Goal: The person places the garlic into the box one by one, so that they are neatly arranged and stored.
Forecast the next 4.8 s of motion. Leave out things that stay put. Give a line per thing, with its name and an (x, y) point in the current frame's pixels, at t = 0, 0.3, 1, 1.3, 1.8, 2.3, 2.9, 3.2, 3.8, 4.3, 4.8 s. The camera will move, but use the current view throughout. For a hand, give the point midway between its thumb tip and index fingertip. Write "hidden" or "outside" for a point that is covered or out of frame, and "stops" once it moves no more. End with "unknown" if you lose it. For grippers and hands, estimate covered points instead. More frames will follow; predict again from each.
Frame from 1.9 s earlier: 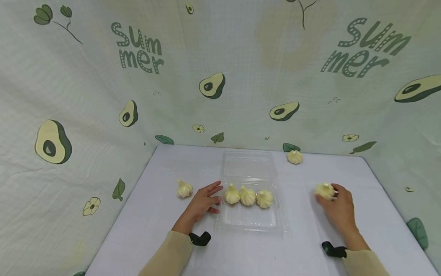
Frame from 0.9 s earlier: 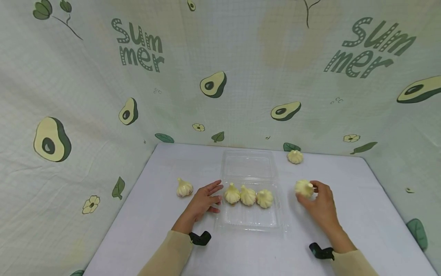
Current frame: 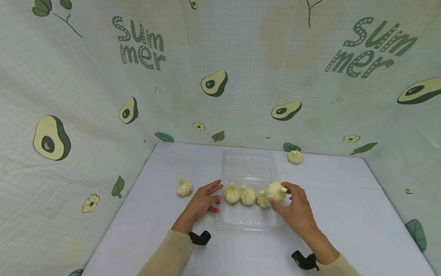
white garlic bulb: (276, 192) (261, 197) (236, 210) (233, 212) stops
right hand: (280, 196) (264, 201) (239, 213) (234, 216) (236, 215) (234, 216) (238, 212) (244, 204) (272, 180) (295, 163) (305, 153)

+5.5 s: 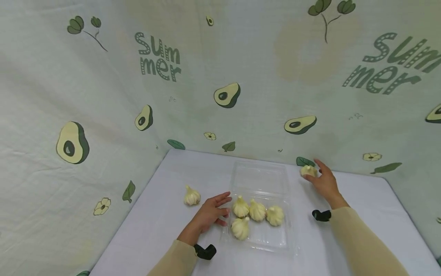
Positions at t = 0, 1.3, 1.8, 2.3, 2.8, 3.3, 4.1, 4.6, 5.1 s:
white garlic bulb: (308, 172) (311, 175) (312, 178) (307, 181) (299, 186) (290, 197) (264, 227) (262, 228) (259, 230)
right hand: (315, 168) (316, 176) (317, 178) (311, 182) (303, 188) (292, 199) (266, 230) (264, 231) (261, 234)

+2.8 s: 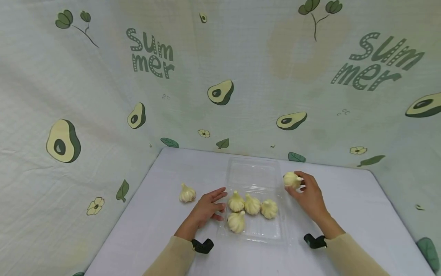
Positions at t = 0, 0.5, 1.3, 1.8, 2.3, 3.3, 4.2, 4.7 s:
white garlic bulb: (291, 180) (283, 191) (259, 220) (257, 222) (254, 223) (255, 223) (254, 226) (254, 227)
right hand: (295, 182) (285, 193) (260, 223) (258, 225) (256, 228) stops

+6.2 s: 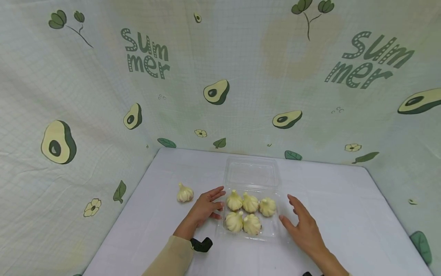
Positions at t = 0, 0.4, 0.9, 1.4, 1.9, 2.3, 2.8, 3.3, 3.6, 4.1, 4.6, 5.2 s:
left hand: (225, 198) (225, 198) (225, 197) (225, 197) (225, 197) (224, 197) (224, 197) (223, 196) (223, 196) (223, 196) (222, 196) (214, 195)

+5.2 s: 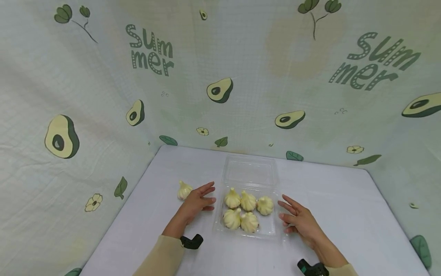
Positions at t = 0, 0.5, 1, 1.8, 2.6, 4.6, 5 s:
white garlic bulb: (185, 191) (185, 191) (185, 191) (186, 191) (187, 192) (198, 183) (205, 182)
left hand: (215, 194) (200, 181) (184, 176) (182, 189) (187, 193) (199, 186) (205, 185)

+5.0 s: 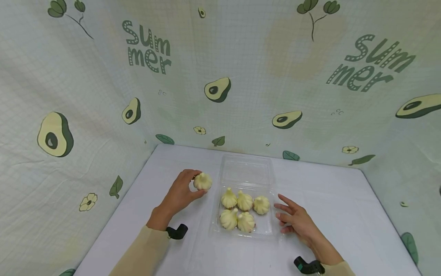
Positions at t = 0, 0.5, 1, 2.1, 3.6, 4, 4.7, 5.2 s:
white garlic bulb: (203, 182) (205, 183) (208, 184) (222, 187) (263, 214) (266, 215) (267, 221) (266, 223)
left hand: (203, 185) (206, 186) (209, 187) (223, 190) (265, 217) (268, 218) (268, 223) (266, 226)

